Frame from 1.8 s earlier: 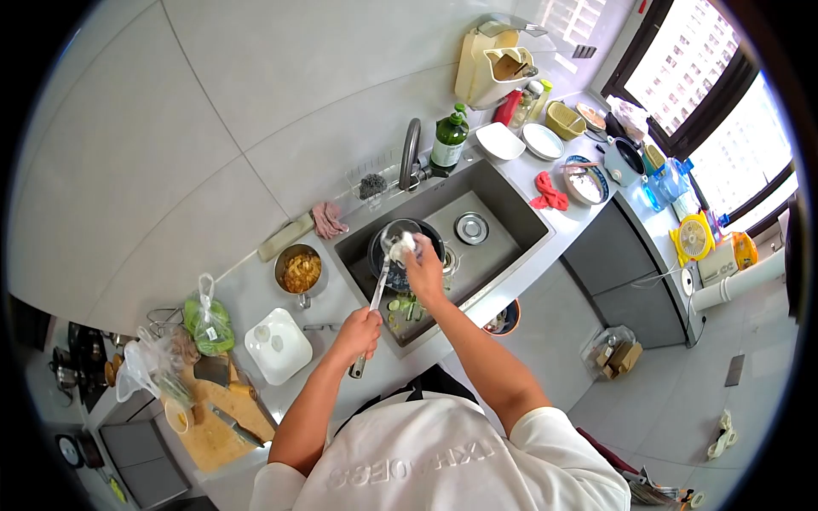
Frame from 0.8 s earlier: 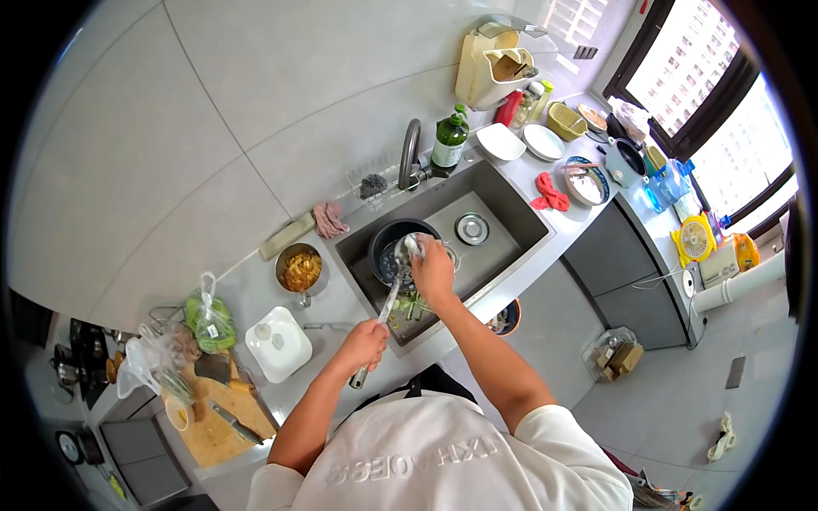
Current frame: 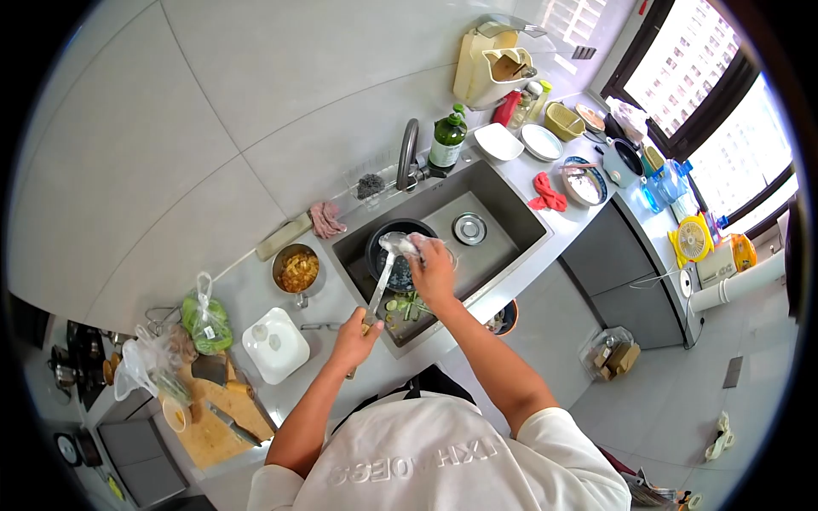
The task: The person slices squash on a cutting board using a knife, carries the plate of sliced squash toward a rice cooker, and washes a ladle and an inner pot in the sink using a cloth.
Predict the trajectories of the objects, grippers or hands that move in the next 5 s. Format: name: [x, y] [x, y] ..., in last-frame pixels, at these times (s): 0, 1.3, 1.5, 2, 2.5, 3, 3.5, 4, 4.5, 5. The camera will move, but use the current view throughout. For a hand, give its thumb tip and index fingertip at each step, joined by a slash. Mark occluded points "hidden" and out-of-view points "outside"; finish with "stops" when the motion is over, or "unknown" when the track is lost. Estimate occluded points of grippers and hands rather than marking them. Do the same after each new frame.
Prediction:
steel ladle: [380, 289] [398, 288] [419, 284] [463, 257] [470, 252] [458, 251] stops
white dishcloth: [408, 247] [439, 260] [439, 268] [473, 248] [479, 246] [476, 221] [430, 244] [410, 262] [390, 278] [391, 282]
black inner pot: [401, 254] [401, 254] [401, 254] [401, 254] [401, 254] [401, 254] [410, 255] [421, 251] [407, 244] [410, 245]
left hand: [383, 323]/[368, 326] [389, 317]/[383, 320] [411, 311]/[407, 308] [458, 284]/[453, 278] [465, 271]/[461, 266] [426, 262]/[423, 255] [392, 272]/[389, 270] [396, 274]/[395, 264] [382, 266]/[380, 260] [383, 267]/[381, 269]
right hand: [416, 252]/[419, 237] [434, 258]/[441, 259] [432, 268]/[439, 275] [468, 244]/[471, 247] [474, 243]/[477, 246] [474, 218]/[472, 223] [426, 253]/[433, 238] [424, 268]/[412, 260] [397, 285]/[399, 280] [403, 296]/[400, 279]

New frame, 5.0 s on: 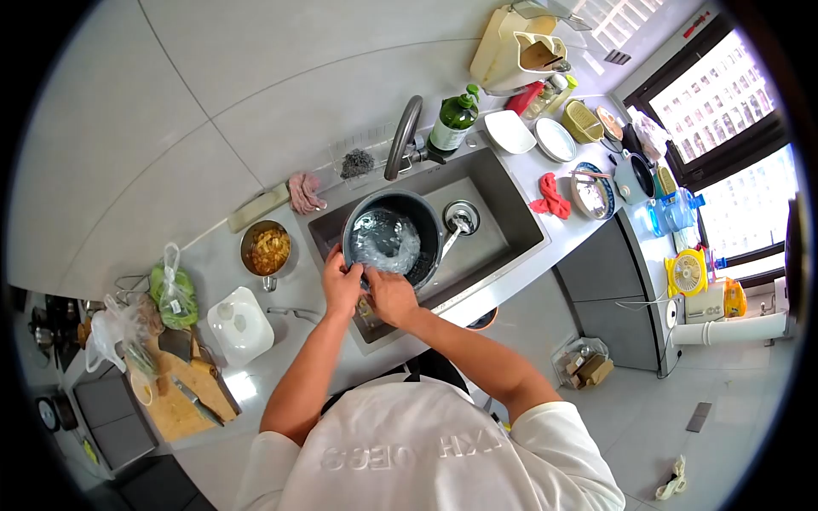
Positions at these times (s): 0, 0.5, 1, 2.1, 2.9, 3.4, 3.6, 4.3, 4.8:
white dishcloth: [366, 280] [385, 292] [387, 285] [390, 284] [395, 273] [374, 293] [350, 311] [321, 305] [303, 302]
black inner pot: [392, 240] [391, 249] [380, 240] [380, 243] [388, 239] [355, 259] [331, 273] [333, 281] [335, 289]
left hand: [358, 264]/[355, 266] [352, 252]/[340, 259] [356, 268]/[326, 255] [353, 277]/[333, 248] [361, 271]/[330, 243] [328, 280]/[306, 256] [298, 289]/[280, 268] [291, 276]/[284, 287] [290, 301]/[284, 282]
right hand: [377, 297]/[376, 278] [394, 296]/[393, 293] [395, 294]/[392, 292] [398, 294]/[394, 291] [402, 285]/[400, 277] [382, 304]/[379, 302] [356, 316]/[354, 314] [340, 323]/[358, 322] [307, 312]/[304, 298]

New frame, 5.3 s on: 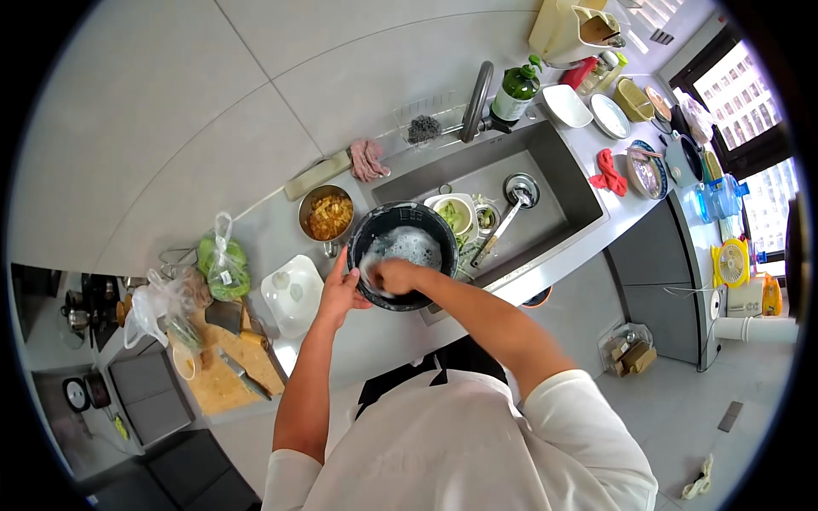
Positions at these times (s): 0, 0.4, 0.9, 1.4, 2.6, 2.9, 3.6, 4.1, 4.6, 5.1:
white dishcloth: [369, 267] [362, 274] hidden hidden hidden hidden hidden hidden [358, 251] [356, 243]
left hand: [359, 271]/[347, 250] [354, 278]/[342, 261] [354, 278]/[343, 253] [354, 277]/[341, 247] [354, 282]/[341, 250] [359, 290]/[344, 260] [355, 272]/[343, 245] [356, 280]/[341, 254] [358, 283]/[341, 258] [364, 283]/[344, 263]
right hand: [381, 279]/[377, 276] [370, 280]/[364, 267] [399, 292]/[397, 286] [379, 276]/[377, 272] [370, 254]/[366, 244] [371, 266]/[362, 258] [369, 248]/[366, 238] [366, 248]/[359, 238] [366, 251]/[359, 240] [362, 235]/[367, 234]

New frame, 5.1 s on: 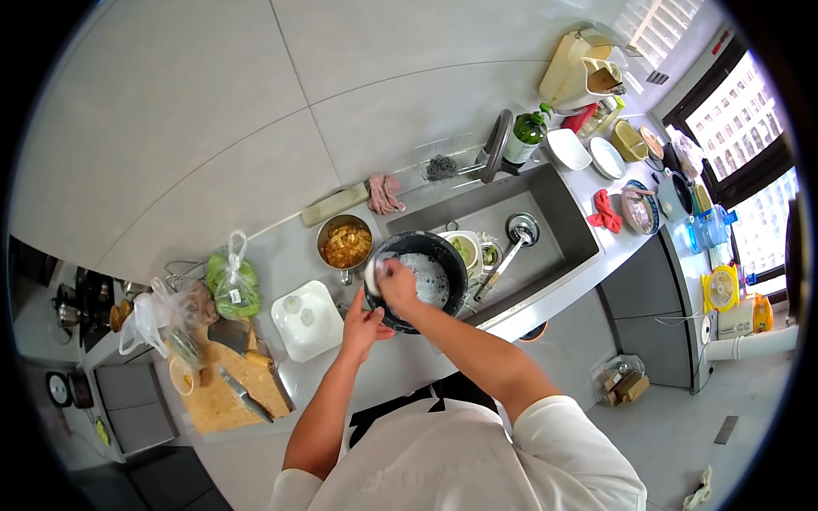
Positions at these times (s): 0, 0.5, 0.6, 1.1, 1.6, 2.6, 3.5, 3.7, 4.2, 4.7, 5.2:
white dishcloth: [374, 272] [394, 292] hidden hidden hidden [381, 274] [384, 268] [376, 284] [389, 295] [375, 296] [391, 312]
left hand: [383, 310]/[361, 291] [387, 308]/[364, 283] [388, 298]/[368, 268] [384, 308]/[367, 278] [385, 308]/[364, 281] [387, 309]/[362, 288] [387, 313]/[371, 290] [386, 312]/[371, 290] [380, 303]/[357, 274] [369, 293]/[360, 280] [373, 295]/[363, 282]
right hand: [382, 265]/[385, 264] [401, 291]/[402, 285] [407, 302]/[405, 293] [396, 281]/[392, 269] [394, 287]/[388, 275] [389, 288]/[378, 265] [381, 268]/[384, 266] [374, 279]/[384, 276] [398, 295]/[393, 288] [386, 295]/[378, 281] [398, 309]/[386, 304]

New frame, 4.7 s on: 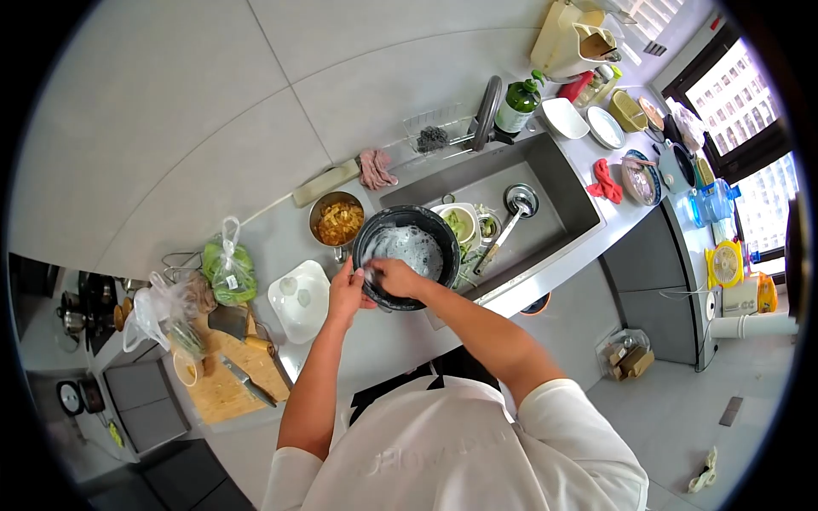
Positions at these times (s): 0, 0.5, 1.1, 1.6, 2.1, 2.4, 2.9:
white dishcloth: [369, 272] [386, 288] [384, 266] [382, 246] [405, 243] [381, 274] [398, 272]
right hand: [380, 271]/[371, 257] [393, 284]/[381, 280] [389, 281]/[383, 272] [397, 259]/[393, 249] [415, 267]/[412, 259] [398, 277]/[395, 272] [412, 282]/[411, 280]

